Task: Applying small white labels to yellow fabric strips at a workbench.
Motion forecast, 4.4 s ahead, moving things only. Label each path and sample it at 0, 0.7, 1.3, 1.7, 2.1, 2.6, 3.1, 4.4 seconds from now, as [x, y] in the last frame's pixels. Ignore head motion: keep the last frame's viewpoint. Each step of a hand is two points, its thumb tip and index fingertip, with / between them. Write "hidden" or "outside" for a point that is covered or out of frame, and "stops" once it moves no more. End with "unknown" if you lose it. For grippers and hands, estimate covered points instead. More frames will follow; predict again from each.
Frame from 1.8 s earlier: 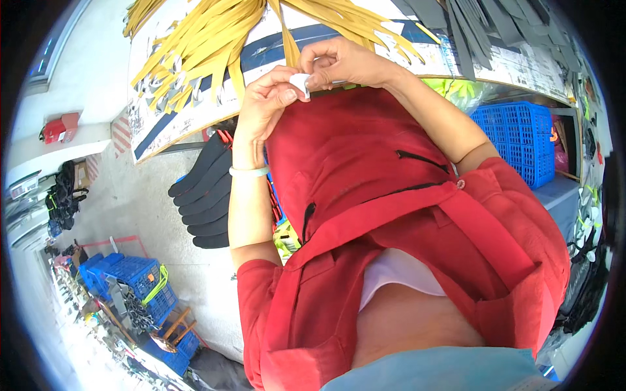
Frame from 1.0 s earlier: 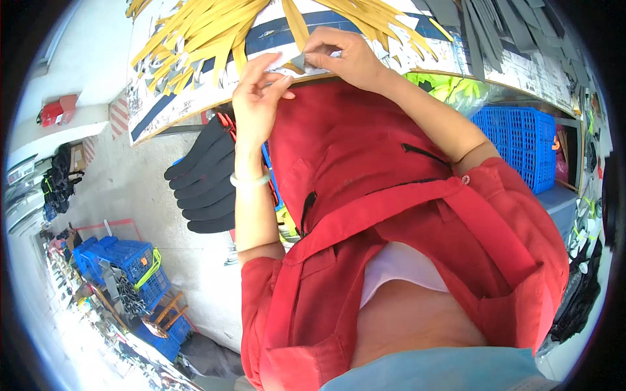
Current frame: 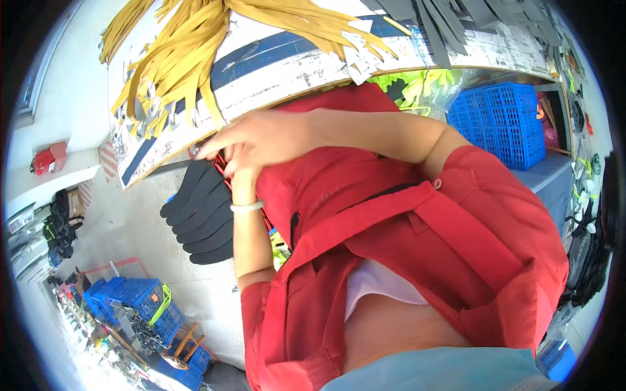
yellow fabric strip with label: hidden [315, 29] [283, 43] [266, 39] [257, 37] [241, 38] [235, 39] hidden
left hand: [254, 132]/[251, 121] [329, 92]/[330, 89] [305, 74]/[302, 59] [301, 75]/[297, 65] [285, 74]/[284, 71] [264, 70]/[259, 64] [229, 89]/[232, 84] [294, 89]/[293, 78]
right hand: [240, 154]/[217, 150] [341, 48]/[340, 36] [312, 63]/[306, 47] [296, 78]/[299, 63] [292, 72]/[293, 68] [272, 58]/[277, 56] [250, 58]/[253, 71] [303, 75]/[301, 80]

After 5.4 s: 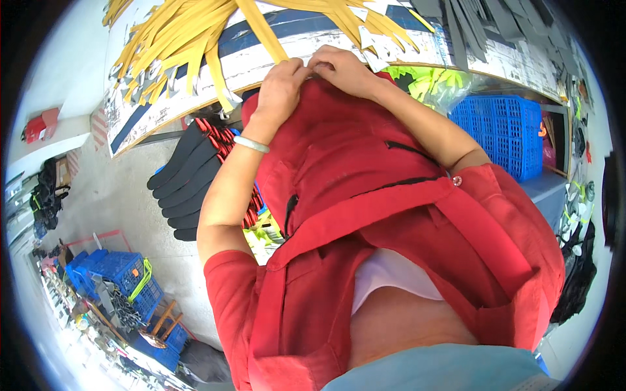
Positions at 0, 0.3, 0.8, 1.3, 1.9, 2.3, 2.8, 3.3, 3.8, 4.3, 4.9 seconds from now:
yellow fabric strip with label: [264, 33] [255, 26] [251, 35] [244, 13] [252, 21] [243, 23] [238, 30] [208, 53] hidden hidden hidden
yellow fabric strip with label: hidden hidden hidden hidden hidden hidden hidden hidden hidden [321, 22] [302, 7]
left hand: [301, 80]/[310, 69] [275, 65]/[273, 58] [269, 74]/[265, 70] [261, 58]/[257, 35] [245, 60]/[254, 43] [253, 56]/[252, 46] [242, 59]/[238, 44] [192, 88]/[193, 86] [260, 104]/[262, 99] [318, 87]/[321, 82] [296, 47]/[301, 37]
right hand: [318, 69]/[314, 68] [306, 77]/[300, 66] [281, 62]/[283, 60] [260, 36]/[260, 34] [265, 49]/[268, 50] [260, 52]/[267, 50] [268, 46]/[261, 41] [300, 58]/[305, 70] [352, 16]/[361, 13] [335, 40]/[342, 38] [334, 29]/[330, 14]

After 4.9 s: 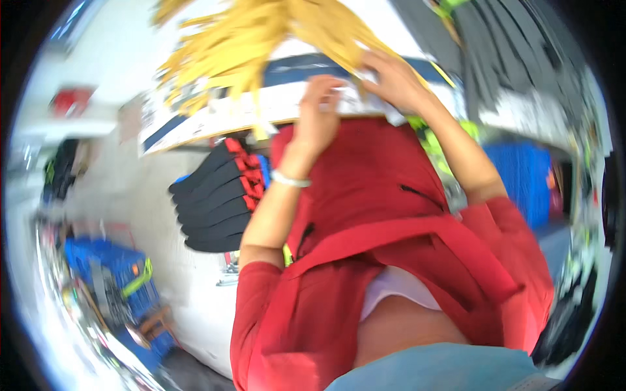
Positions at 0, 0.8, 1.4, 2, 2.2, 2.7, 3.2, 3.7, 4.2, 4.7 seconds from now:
yellow fabric strip with label: [344, 57] [324, 35] [317, 49] [303, 42] [299, 42] [307, 53] hidden hidden hidden hidden
yellow fabric strip with label: hidden hidden hidden hidden hidden hidden [363, 69] [367, 68] [315, 52] [321, 62]
left hand: [335, 94]/[341, 86] [360, 89]/[360, 75] [346, 81]/[344, 78] [314, 86]/[312, 78] [304, 82]/[303, 83] [294, 92]/[293, 91] [184, 141]/[170, 133] [356, 131]/[359, 123] [343, 104]/[341, 94] [323, 116]/[321, 106]
right hand: [369, 82]/[367, 68] [371, 85]/[367, 76] [360, 74]/[354, 71] [324, 86]/[322, 84] [315, 73]/[323, 69] [316, 75]/[313, 80] [374, 104]/[375, 105] [375, 111]/[374, 105] [348, 97]/[350, 99] [327, 110]/[328, 108]

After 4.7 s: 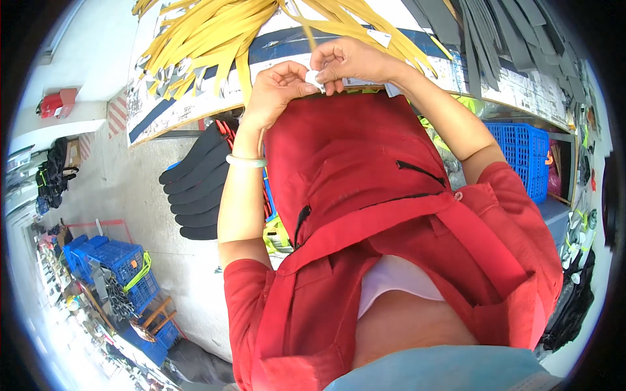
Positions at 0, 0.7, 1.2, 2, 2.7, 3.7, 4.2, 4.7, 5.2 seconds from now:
yellow fabric strip with label: [306, 29] [308, 32] [299, 52] hidden hidden hidden hidden hidden hidden
yellow fabric strip with label: hidden hidden hidden [304, 41] [305, 42] [310, 54] [302, 35] [290, 22] [289, 15]
left hand: [312, 85]/[309, 76] [298, 80]/[299, 75] [310, 97]/[311, 101] [315, 86]/[312, 75] [292, 74]/[293, 71] [320, 98]/[319, 86] [315, 85]/[311, 81] [287, 69]/[287, 62] [296, 82]/[294, 72]
right hand: [316, 79]/[316, 77] [322, 63]/[316, 65] [335, 82]/[336, 89] [339, 72]/[332, 76] [311, 104]/[318, 105] [331, 93]/[333, 86] [328, 71]/[325, 74] [306, 71]/[300, 60] [307, 83]/[309, 68]

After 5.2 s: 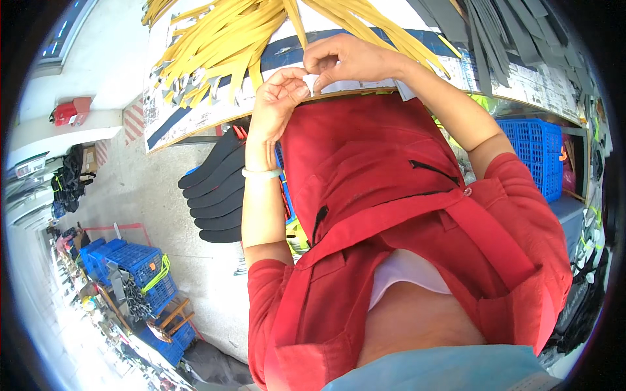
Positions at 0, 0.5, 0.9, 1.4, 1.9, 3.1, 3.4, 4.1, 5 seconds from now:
yellow fabric strip with label: [296, 23] [298, 21] [301, 45] hidden hidden hidden hidden hidden hidden
yellow fabric strip with label: hidden hidden hidden [380, 48] [332, 57] [294, 53] [316, 40] hidden hidden
yellow fabric strip with label: hidden hidden hidden hidden [344, 40] [344, 40] [344, 40] [344, 40] [313, 36]
left hand: [308, 89]/[306, 79] [318, 82]/[315, 69] [297, 85]/[297, 84] [206, 150]/[205, 144] [352, 102]/[350, 96] [296, 90]/[294, 88] [307, 85]/[303, 75] [209, 135]/[191, 137] [356, 91]/[355, 86]
right hand: [318, 90]/[320, 75] [306, 48]/[310, 43] [309, 70]/[312, 75] [412, 82]/[405, 72] [363, 101]/[363, 94] [308, 90]/[312, 82] [319, 72]/[314, 66] [377, 98]/[382, 99] [370, 79]/[367, 71]

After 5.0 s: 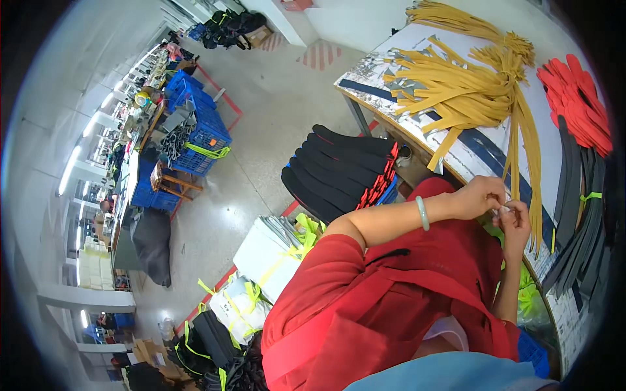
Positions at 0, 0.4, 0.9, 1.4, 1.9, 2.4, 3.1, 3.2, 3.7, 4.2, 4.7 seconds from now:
yellow fabric strip with label: [512, 156] [509, 143] [509, 147] [504, 155] hidden hidden hidden hidden hidden hidden hidden
yellow fabric strip with label: hidden hidden hidden [524, 176] [517, 190] [515, 176] [514, 157] [513, 151] [510, 145] [504, 159] hidden
left hand: [497, 206]/[500, 203] [498, 192]/[501, 187] [491, 176]/[493, 172] [479, 176]/[479, 176] [455, 203]/[458, 202] [511, 218]/[518, 214] [491, 185]/[494, 180] [490, 178]/[493, 173] [486, 163]/[487, 160] [482, 177]/[482, 177] [435, 171]/[439, 168]
right hand: [506, 210]/[508, 204] [502, 195]/[504, 192] [502, 183]/[502, 177] [496, 184]/[494, 189] [504, 235]/[511, 233] [513, 223]/[520, 217] [505, 188]/[506, 180] [493, 191]/[494, 184] [497, 170]/[501, 169] [497, 184]/[492, 191] [519, 247]/[522, 238]

